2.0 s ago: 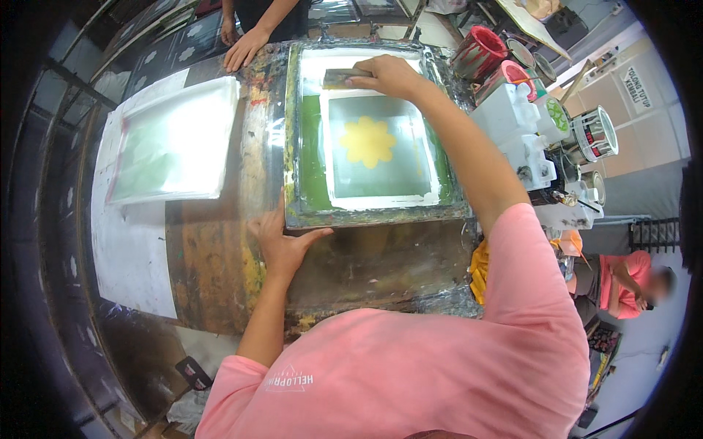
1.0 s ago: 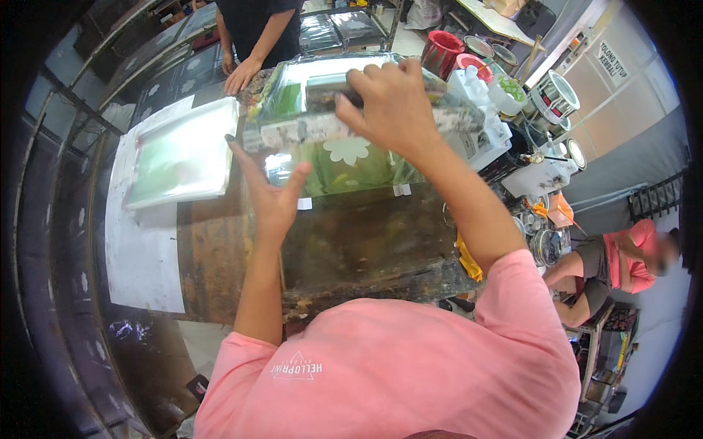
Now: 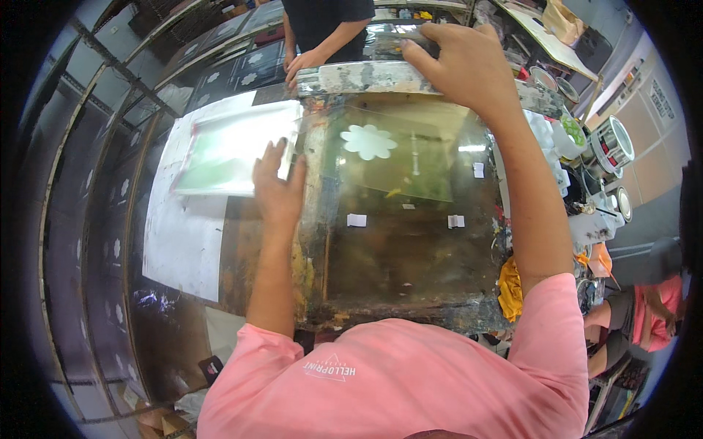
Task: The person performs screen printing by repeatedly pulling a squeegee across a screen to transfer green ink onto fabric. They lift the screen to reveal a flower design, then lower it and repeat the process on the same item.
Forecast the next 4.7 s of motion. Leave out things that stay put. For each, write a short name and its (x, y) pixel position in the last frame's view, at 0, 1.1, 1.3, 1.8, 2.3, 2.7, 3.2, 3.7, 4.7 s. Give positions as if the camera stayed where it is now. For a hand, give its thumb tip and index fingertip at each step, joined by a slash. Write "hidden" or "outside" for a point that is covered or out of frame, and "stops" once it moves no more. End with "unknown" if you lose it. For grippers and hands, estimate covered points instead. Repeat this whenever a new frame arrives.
wooden squeegee: (404, 42) (410, 46) (403, 46) hidden hidden hidden (411, 151) (407, 211) (412, 185)
screen printing frame: (417, 77) (421, 75) (413, 74) (431, 84) (423, 84) (422, 83) (412, 136) (409, 152) (409, 152)
clear plastic sheet: (376, 147) (258, 65) (258, 65) hidden hidden hidden hidden hidden hidden
clear plastic sheet: hidden (238, 150) (242, 152) (383, 159) (405, 172) (407, 173) (399, 207) hidden hidden
left hand: (301, 156)/(283, 141) (252, 168)/(247, 172) (269, 150)/(265, 149) (438, 235)/(424, 189) (464, 253)/(454, 199) (465, 252)/(460, 198) (366, 189)/(332, 155) (373, 244)/(340, 200) (374, 239)/(338, 198)
right hand: (409, 50)/(430, 38) (414, 51)/(432, 31) (411, 50)/(439, 49) (410, 54)/(439, 59) (409, 47)/(437, 53) (412, 49)/(441, 55) (411, 160)/(425, 136) (403, 223)/(412, 207) (407, 194)/(419, 180)

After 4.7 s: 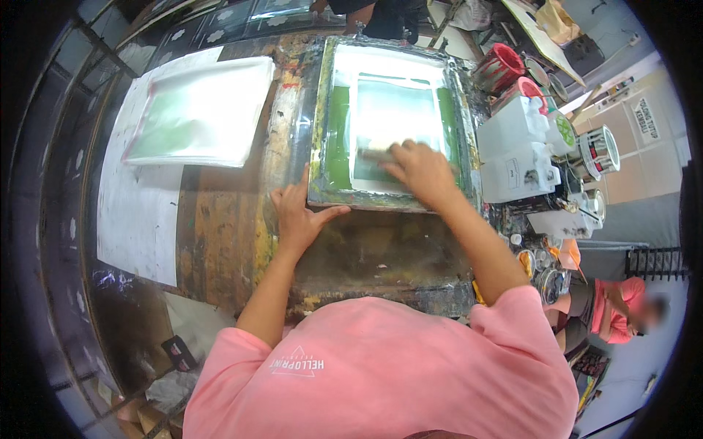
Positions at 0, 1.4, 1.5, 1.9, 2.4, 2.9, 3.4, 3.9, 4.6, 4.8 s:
wooden squeegee: (390, 158) (420, 21) (423, 6) (426, 6) (426, 10) (417, 7) hidden hidden hidden hidden
screen printing frame: (393, 121) (422, 36) (425, 45) (419, 34) (420, 41) (426, 43) (428, 51) (411, 51) (417, 44) (418, 65)
clear plastic sheet: hidden (389, 121) (362, 117) (232, 74) (229, 53) (229, 53) hidden hidden hidden hidden
clear plastic sheet: hidden hidden hidden hidden (204, 112) (235, 112) (372, 133) (386, 142) stops
left hand: (345, 213)/(307, 167) (319, 117)/(299, 99) (278, 112)/(263, 96) (191, 113)/(168, 107) (228, 139)/(217, 129) (292, 134)/(288, 131) (434, 215)/(417, 161) (439, 226)/(428, 168) (436, 220)/(432, 177) (367, 136)/(325, 100)
right hand: (384, 167)/(398, 153) (431, 2)/(453, 12) (430, 9)/(453, 19) (431, 10)/outside (431, 16)/(449, 3) (429, 11)/(457, 22) (432, 8)/(447, 13) (433, 2)/(452, 14) (439, 12)/(463, 24) (416, 43)/(441, 29)

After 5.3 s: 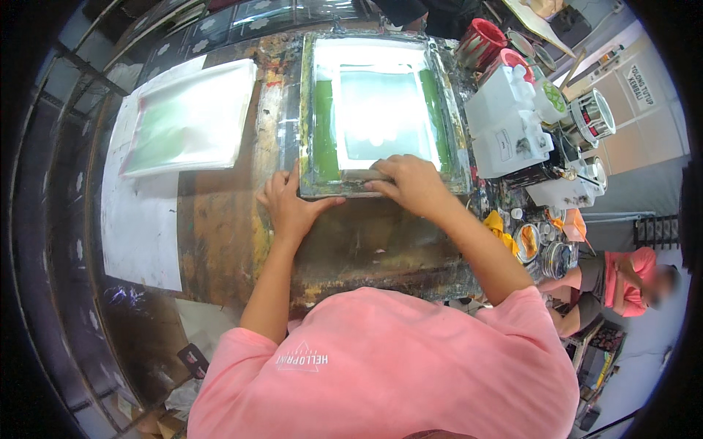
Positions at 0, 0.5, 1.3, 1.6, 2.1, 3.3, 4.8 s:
wooden squeegee: (376, 175) (375, 87) (377, 154) (399, 81) outside outside hidden
screen printing frame: (380, 112) (380, 112) (380, 112) (390, 83) (399, 22) (389, 14) (388, 35)
clear plastic sheet: hidden hidden hidden hidden hidden (189, 125) (365, 129)
left hand: (338, 201)/(297, 164) (340, 210)/(298, 167) (334, 191)/(294, 157) (324, 123)/(270, 98) (347, 191)/(306, 156) (223, 148)/(205, 132) (437, 210)/(416, 150)
right hand: (371, 185)/(380, 171) (360, 95)/(371, 86) (371, 160)/(387, 145) (383, 87)/(404, 75) outside outside outside

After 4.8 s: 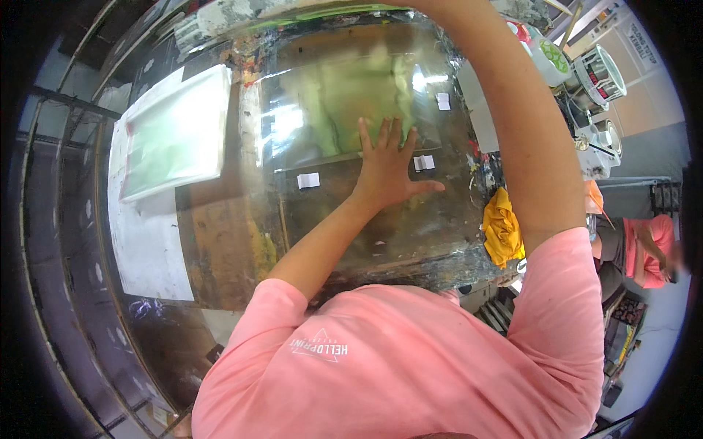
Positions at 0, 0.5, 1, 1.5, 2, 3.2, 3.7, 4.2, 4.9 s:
wooden squeegee: hidden hidden hidden hidden (363, 127) (354, 73) (362, 125) (346, 65) outside
screen printing frame: (346, 9) (336, 12) (330, 13) (353, 11) (360, 84) (365, 89) (361, 82) (365, 4) outside
clear plastic sheet: (351, 110) (358, 109) (356, 110) (352, 112) hidden hidden hidden (356, 104) (274, 105)
left hand: (439, 188)/(409, 125) (442, 187)/(418, 127) (441, 187)/(416, 130) (436, 171)/(411, 123) (330, 179)/(288, 144) (336, 196)/(282, 155) (312, 162)/(272, 135) (334, 179)/(278, 152) (202, 127)/(184, 112)
right hand: outside outside outside outside (362, 138)/(372, 120) (347, 83)/(356, 71) (361, 137)/(373, 116) outside outside

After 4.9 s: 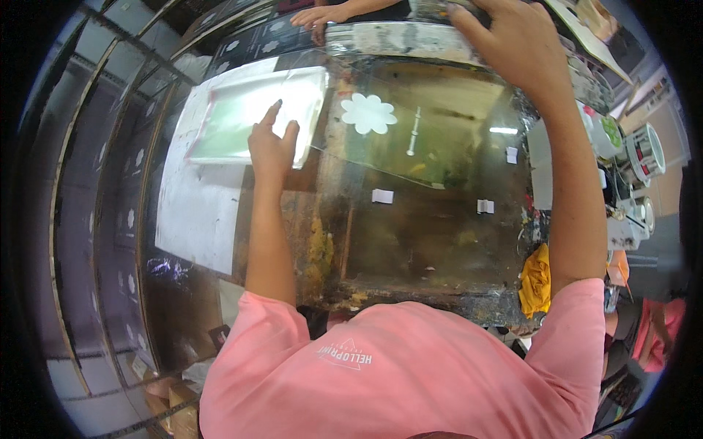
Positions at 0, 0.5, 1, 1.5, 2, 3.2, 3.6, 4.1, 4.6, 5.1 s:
wooden squeegee: (445, 11) (446, 13) (448, 15) hidden hidden (436, 187) (437, 154) (438, 81) (439, 184) (459, 64)
screen printing frame: (456, 44) (447, 46) (445, 47) (453, 43) (448, 57) (443, 128) (443, 128) (443, 128) (443, 128) (463, 92)
clear plastic sheet: (368, 123) (301, 89) (301, 89) hidden hidden hidden hidden hidden hidden hidden
clear plastic sheet: hidden (258, 126) (258, 120) (336, 131) (429, 143) hidden hidden hidden hidden (440, 149)
left hand: (294, 122)/(277, 102) (286, 150)/(268, 127) (256, 119)/(259, 119) (411, 166)/(390, 160) (489, 227)/(477, 169) (399, 212)/(361, 166) (398, 225)/(365, 176) (400, 222)/(363, 168) (399, 212)/(361, 167) (403, 157)/(352, 111)
right hand: (458, 13)/(487, 23) (457, 15)/(485, 20) (458, 18)/(488, 28) (449, 12)/(470, 14) (452, 6)/(477, 16) (439, 196)/(447, 184) (432, 167)/(441, 153) (431, 83)/(438, 74) (438, 188)/(454, 174) (449, 65)/(469, 50)

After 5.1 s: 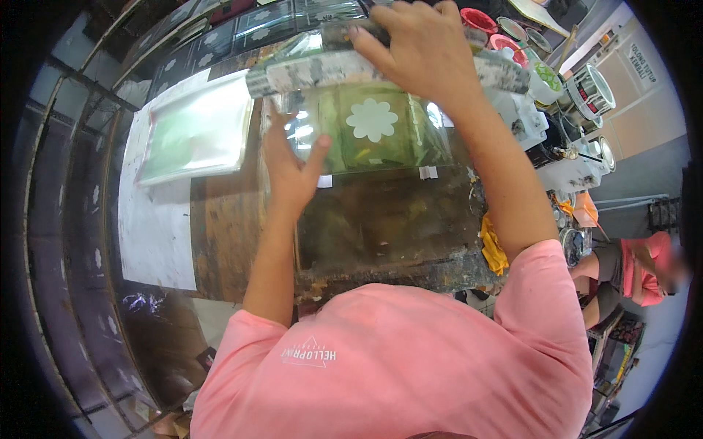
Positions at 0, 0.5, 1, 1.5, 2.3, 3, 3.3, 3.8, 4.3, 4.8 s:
wooden squeegee: (368, 35) (357, 14) outside outside outside outside hidden hidden hidden hidden
screen printing frame: (382, 64) (377, 18) (376, 12) (345, 7) (376, 15) (366, 7) (374, 14) (362, 28) (358, 34) (366, 35)
clear plastic sheet: (371, 125) (371, 125) (376, 114) (211, 105) (144, 82) (144, 82) (144, 82) (144, 82) (144, 82) hidden
clear plastic sheet: hidden hidden hidden hidden (190, 146) (197, 128) (297, 118) (370, 120) stops
left hand: (333, 137)/(279, 103) (351, 175)/(304, 148) (319, 129)/(285, 118) (172, 146)/(155, 137) (233, 152)/(218, 150) (225, 129)/(220, 133) (370, 159)/(344, 137) (441, 204)/(420, 151) (439, 206)/(422, 161) (439, 200)/(417, 155)
right hand: (357, 38)/(378, 21) outside outside outside outside outside outside outside outside outside

